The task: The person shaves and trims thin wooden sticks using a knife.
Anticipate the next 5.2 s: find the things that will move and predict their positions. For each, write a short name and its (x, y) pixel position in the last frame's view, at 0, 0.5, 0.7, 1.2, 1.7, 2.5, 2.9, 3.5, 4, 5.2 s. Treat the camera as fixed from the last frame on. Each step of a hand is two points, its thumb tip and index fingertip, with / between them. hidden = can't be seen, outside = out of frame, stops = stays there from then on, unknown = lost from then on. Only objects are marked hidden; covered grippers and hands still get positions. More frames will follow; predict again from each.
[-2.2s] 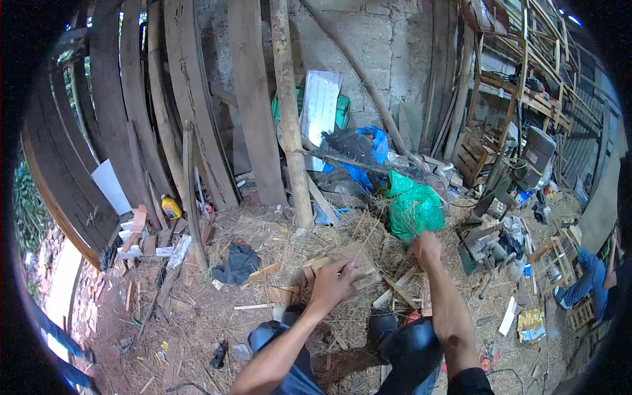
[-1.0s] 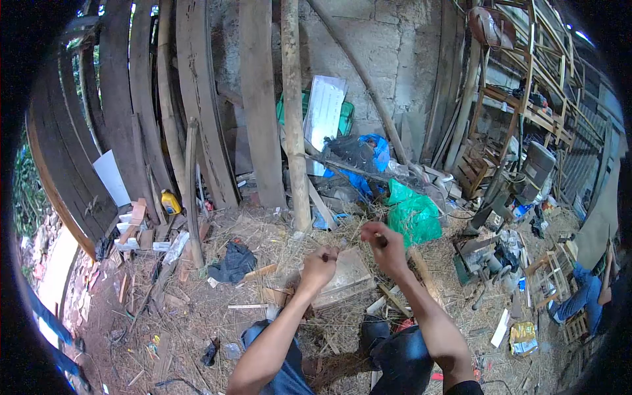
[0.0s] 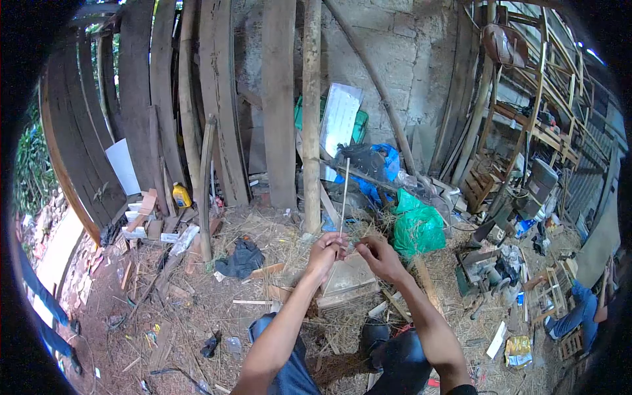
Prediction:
thin wooden stick: (344, 207) (364, 215) (367, 218) (374, 227) (373, 228) (370, 222) (379, 233) (373, 225) (381, 234) (372, 230)
knife with dark handle: (355, 247) (363, 236) (362, 243) (367, 237) (369, 236) (394, 233) (411, 219) (392, 238) (373, 249) (385, 249)
left hand: (341, 240)/(344, 234) (348, 246)/(352, 247) (353, 249)/(356, 248) (356, 254)/(359, 255) (359, 252)/(362, 253) (354, 251)/(357, 251) (358, 258)/(360, 258) (358, 251)/(361, 250) (365, 256)/(367, 255) (358, 255)/(361, 247)
right hand: (358, 248)/(362, 241) (372, 242)/(372, 237) (371, 245)/(372, 241) (373, 244)/(373, 240) (376, 241)/(377, 239) (384, 229)/(380, 226) (391, 228)/(393, 224) (380, 236)/(379, 234) (382, 240)/(385, 249) (385, 246)/(389, 251)

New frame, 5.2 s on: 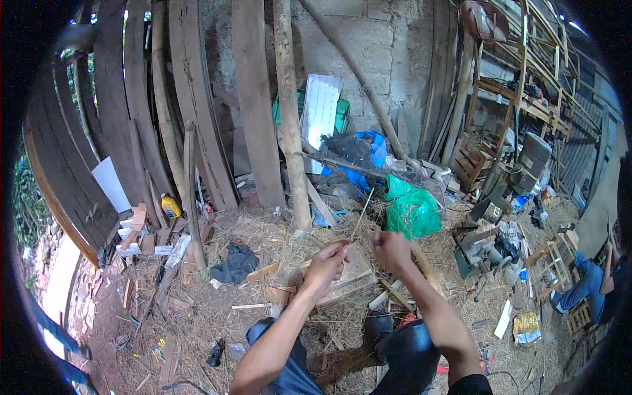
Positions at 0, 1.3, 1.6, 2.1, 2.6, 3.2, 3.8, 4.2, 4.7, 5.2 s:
thin wooden stick: (358, 223) (373, 240) (367, 229) (372, 231) (375, 245) (362, 230) (371, 247) (367, 232) (416, 252) (423, 241)
knife with dark handle: (375, 241) (387, 221) (353, 251) (356, 251) (387, 220) (385, 232) (384, 238) (428, 249) (456, 220) (447, 234)
left hand: (346, 251)/(348, 243) (360, 266)/(363, 257) (354, 257)/(359, 250) (358, 258)/(362, 252) (360, 266)/(364, 260) (349, 255)/(350, 249) (359, 264)/(359, 259) (352, 254)/(355, 251) (397, 259)/(397, 257) (406, 245)/(406, 241)
right hand: (374, 238)/(380, 243) (390, 226)/(394, 232) (362, 249)/(364, 249) (366, 252)/(370, 251) (397, 228)/(402, 233) (391, 236)/(394, 238) (391, 241)/(393, 242) (426, 258)/(430, 256) (453, 233)/(455, 227) (444, 245)/(442, 240)

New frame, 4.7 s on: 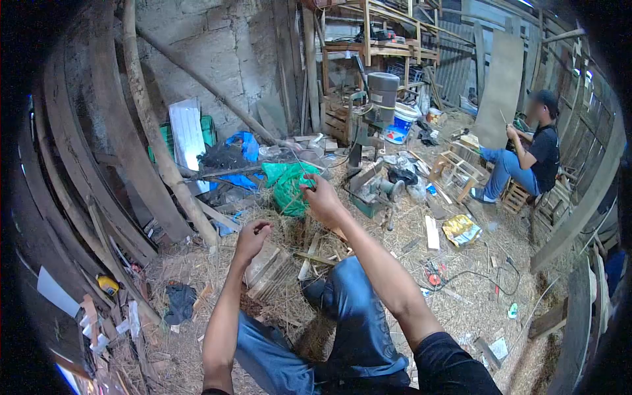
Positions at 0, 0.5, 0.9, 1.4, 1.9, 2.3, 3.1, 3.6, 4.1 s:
thin wooden stick: (281, 214) (287, 203) (324, 213) (334, 214) (327, 206) (330, 201) (302, 199) (253, 218) (216, 225)
knife with dark handle: (304, 175) (305, 189) (336, 203) (345, 198) (354, 189) (357, 184) (317, 192) (253, 214) (235, 205)
left hand: (268, 226)/(270, 225) (275, 213)/(275, 210) (313, 218)/(311, 214) (322, 217)/(323, 213) (312, 217)/(313, 214) (310, 215)/(311, 212) (293, 216)/(294, 214) (248, 220)/(248, 220) (210, 238)/(209, 236)
right hand: (305, 186)/(308, 180) (307, 199)/(304, 196) (338, 210)/(339, 208) (356, 210)/(354, 206) (362, 200)/(364, 192) (353, 192)/(361, 190) (320, 192)/(316, 195) (260, 215)/(261, 216) (236, 206)/(238, 211)

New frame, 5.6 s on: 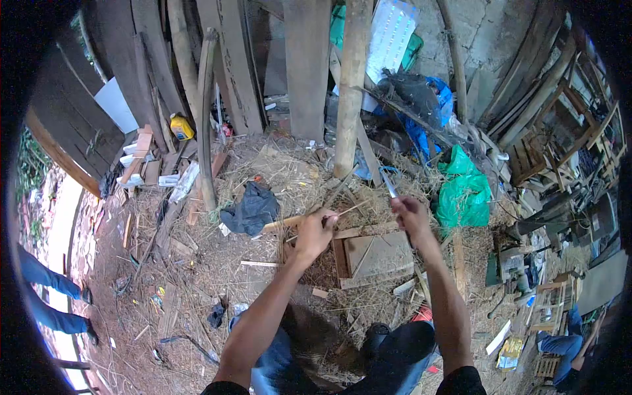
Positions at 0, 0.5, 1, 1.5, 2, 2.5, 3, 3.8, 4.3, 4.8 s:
thin wooden stick: (348, 210) (355, 201) (344, 214) (348, 230) (391, 247) (400, 260) (398, 244) (402, 272) (403, 300) (410, 311)
knife with dark handle: (392, 192) (378, 203) (348, 211) (351, 221) (386, 258) (431, 249) (425, 231) (438, 262) (432, 257) (404, 301)
left hand: (333, 218)/(333, 214) (344, 204)/(342, 202) (332, 211)/(333, 207) (340, 225)/(339, 221) (363, 261)/(361, 253) (371, 272)/(366, 265) (372, 254)/(369, 249) (365, 282)/(362, 276) (365, 312)/(365, 303) (374, 325)/(375, 314)
right hand: (396, 200)/(395, 203) (384, 209)/(383, 204) (356, 220)/(359, 212) (364, 236)/(376, 222) (404, 256)/(421, 242) (436, 254)/(446, 244) (419, 238)/(433, 229) (435, 266)/(453, 255) (437, 268)/(454, 258) (422, 311)/(443, 300)

